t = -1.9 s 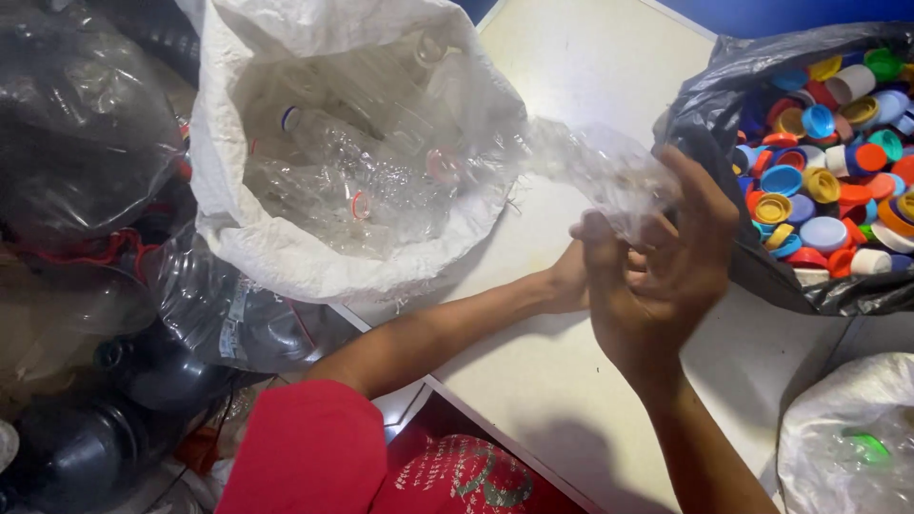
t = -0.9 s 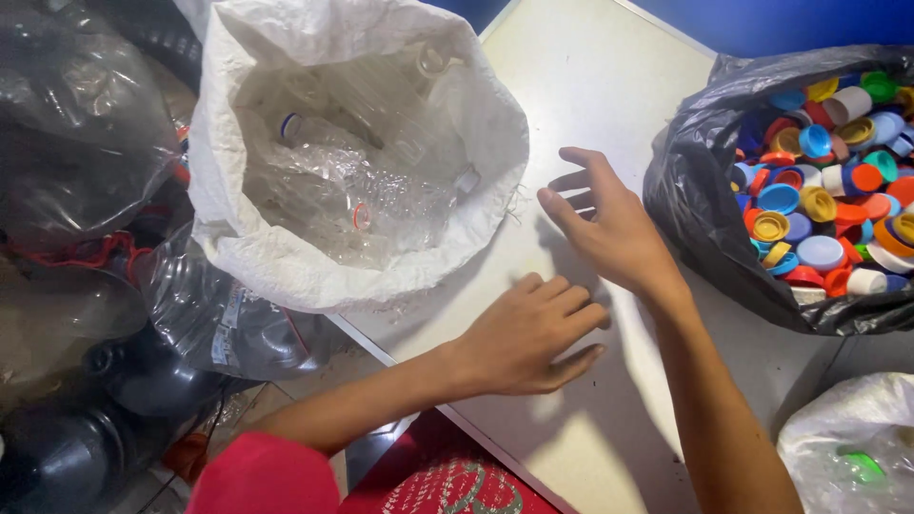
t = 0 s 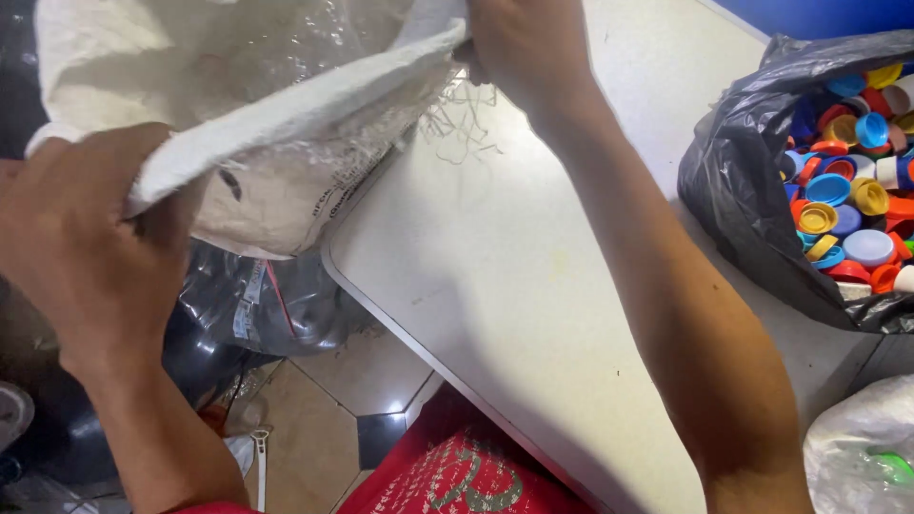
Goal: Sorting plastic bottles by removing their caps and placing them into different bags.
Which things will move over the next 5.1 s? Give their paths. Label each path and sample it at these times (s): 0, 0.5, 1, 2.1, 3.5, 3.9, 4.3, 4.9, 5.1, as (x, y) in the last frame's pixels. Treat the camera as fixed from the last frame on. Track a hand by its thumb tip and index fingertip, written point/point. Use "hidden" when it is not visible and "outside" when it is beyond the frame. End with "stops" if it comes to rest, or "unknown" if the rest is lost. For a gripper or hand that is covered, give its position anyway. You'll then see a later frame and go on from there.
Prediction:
white woven sack of uncapped bottles: (264, 114) (275, 80) (249, 126) (365, 139) (396, 151) (400, 129) (379, 115) stops
left hand: (221, 178)/(192, 155) (130, 61)/(119, 41) unknown
right hand: outside/(448, 13) outside outside/(446, 8) (597, 54)/(579, 74) unknown

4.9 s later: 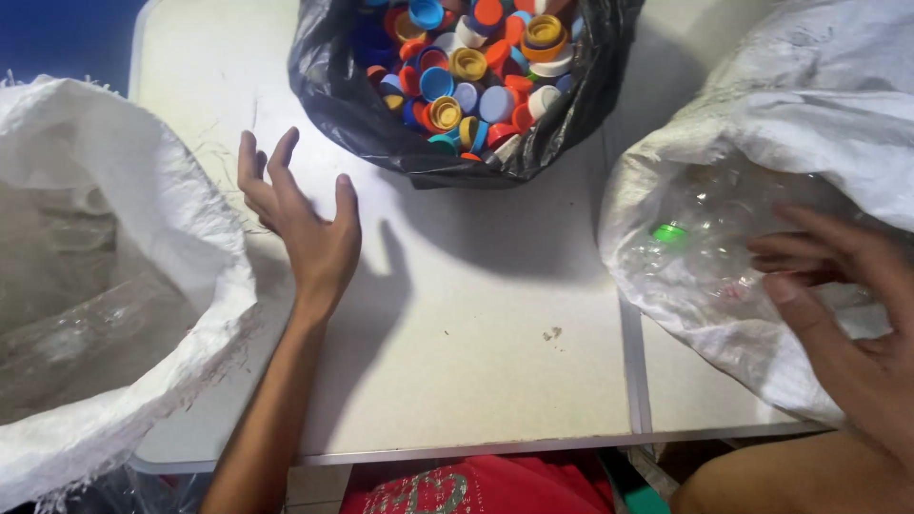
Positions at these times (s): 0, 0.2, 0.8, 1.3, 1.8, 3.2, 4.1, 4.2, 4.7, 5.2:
flattened clear bottle with white neck ring: hidden hidden hidden (746, 211) (466, 303) (426, 364) (426, 371) (422, 368) (403, 346) (374, 297)
white bottle cap: hidden hidden hidden hidden (446, 232) (471, 296) (474, 288) (475, 286) (485, 289) (476, 276)
left hand: (347, 181)/(295, 130) (370, 193)/(328, 149) (422, 224)/(409, 187) (446, 252)/(441, 217) (395, 246)/(476, 249) (463, 341)/(457, 344) (459, 339)/(451, 359) (456, 336)/(447, 359) (442, 306)/(441, 351) (413, 261)/(417, 360)
right hand: (760, 291)/(778, 217) (865, 270)/(879, 249) (639, 271)/(641, 218) (766, 204)/(804, 166) (511, 323)/(523, 300) (460, 291)/(470, 296) (474, 299)/(466, 290) (473, 301)/(455, 285) (485, 313)/(465, 279) (475, 285)/(471, 280)

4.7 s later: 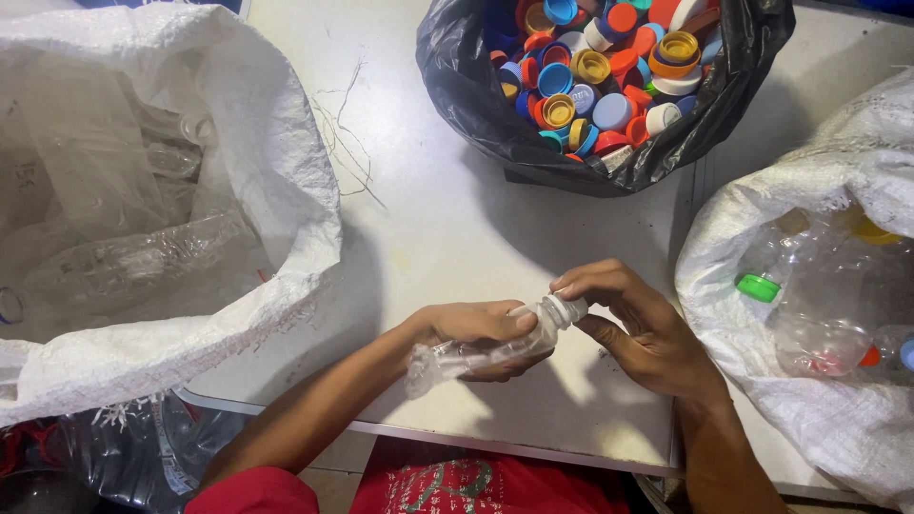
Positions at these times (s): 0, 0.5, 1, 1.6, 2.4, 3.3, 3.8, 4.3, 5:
flattened clear bottle with white neck ring: (486, 346) (468, 292) (471, 292) (484, 320) (538, 365) (536, 277) (527, 253) (525, 243) (556, 262)
white bottle cap: (573, 306) (567, 291) (566, 288) (589, 273) hidden (577, 35) stops
left hand: (531, 314)/(517, 358) (519, 265)/(502, 363) (516, 267)/(504, 356) (534, 287)/(522, 353) (557, 338)/(569, 353) (532, 283)/(531, 249) (518, 243)/(510, 216) (463, 210)/(511, 202) (545, 301)/(549, 236)
right hand: (576, 330)/(568, 294) (565, 300)/(576, 296) (567, 320)/(585, 288) (595, 289)/(590, 259) (824, 225)/(886, 194) (535, 299)/(528, 283) (541, 299)/(536, 269) (544, 300)/(538, 269) (550, 291)/(552, 262)

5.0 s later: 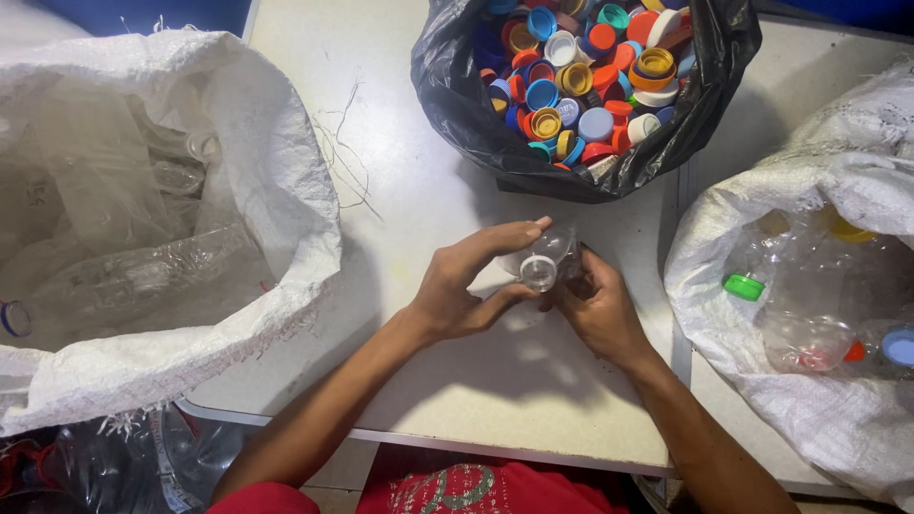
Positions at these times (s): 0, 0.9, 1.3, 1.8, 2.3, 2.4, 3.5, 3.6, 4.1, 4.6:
flattened clear bottle with white neck ring: (546, 263) (388, 177) (217, 207) stops
clear bottle with green neck ring: (771, 253) (771, 253) (771, 253) (771, 253) (771, 253) (781, 257) (864, 295) (785, 300) (585, 353) (521, 374)
green bottle cap: (743, 287) (743, 287) (743, 287) (743, 287) (743, 287) (764, 289) outside outside (621, 268) (721, 235)
left hand: (534, 295)/(535, 232) (470, 227)/(485, 212) (487, 224)/(494, 229) (492, 229)/(496, 232) (511, 250)/(509, 248) (511, 241)/(510, 240) (525, 261)/(519, 241) (535, 284)/(533, 248) (580, 388)/(587, 324) (514, 366)/(572, 376)
right hand: (540, 289)/(541, 261) (376, 266)/(409, 213) (180, 277)/(136, 223) (191, 244)/(177, 185) (517, 254)/(525, 213) (631, 259)/(640, 239) outside outside (592, 267)/(632, 277) (717, 271)/(709, 216)

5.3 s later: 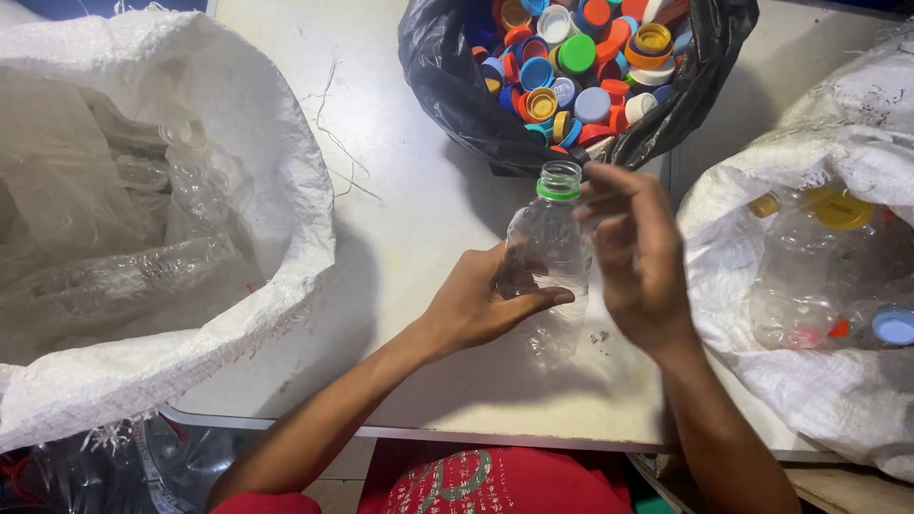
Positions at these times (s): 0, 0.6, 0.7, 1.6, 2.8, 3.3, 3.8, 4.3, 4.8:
clear bottle with green neck ring: (547, 264) (562, 273) (555, 277) (576, 203) (537, 304) (542, 311) (519, 307) (534, 294) (492, 208)
left hand: (562, 304)/(552, 270) (571, 318)/(540, 277) (562, 302)/(532, 284) (542, 273)/(551, 239) (521, 260)/(522, 229) (529, 268)/(539, 213) (517, 257)/(529, 229) (509, 235)/(506, 212) (408, 196)/(401, 180)
right hand: (604, 224)/(597, 180) (593, 259)/(570, 240) (578, 267)/(564, 248) (573, 231)/(570, 235) (545, 252)/(545, 242) (549, 254)/(547, 237) (539, 252)/(538, 230) (531, 255)/(536, 230) (525, 291)/(532, 236)

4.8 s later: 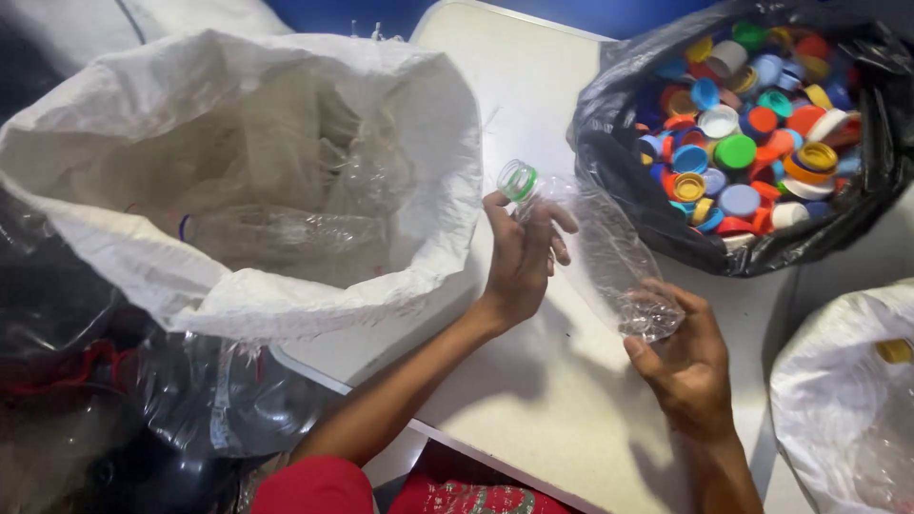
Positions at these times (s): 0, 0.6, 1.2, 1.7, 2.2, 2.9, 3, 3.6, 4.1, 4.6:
clear bottle with green neck ring: (600, 250) (380, 204) (291, 191) stops
clear bottle with light blue neck ring: hidden hidden hidden hidden hidden outside outside (744, 369) (633, 362) (649, 342)
light blue bottle cap: hidden hidden hidden hidden hidden outside outside (841, 357) (783, 351) outside
left hand: (543, 213)/(537, 197) (572, 225)/(566, 191) (574, 233)/(572, 202) (591, 246)/(587, 204) (603, 242)/(596, 227) (613, 258)/(606, 246) (610, 259)/(602, 246) (677, 396)/(691, 302) (639, 377)/(674, 359) (645, 329)/(660, 303)
right hand: (622, 337)/(642, 288) (449, 306)/(431, 254) (286, 194)/(242, 183) (452, 284)/(421, 231) outside outside outside (752, 327)/(795, 369) (710, 384)/(744, 349) (846, 217)/outside

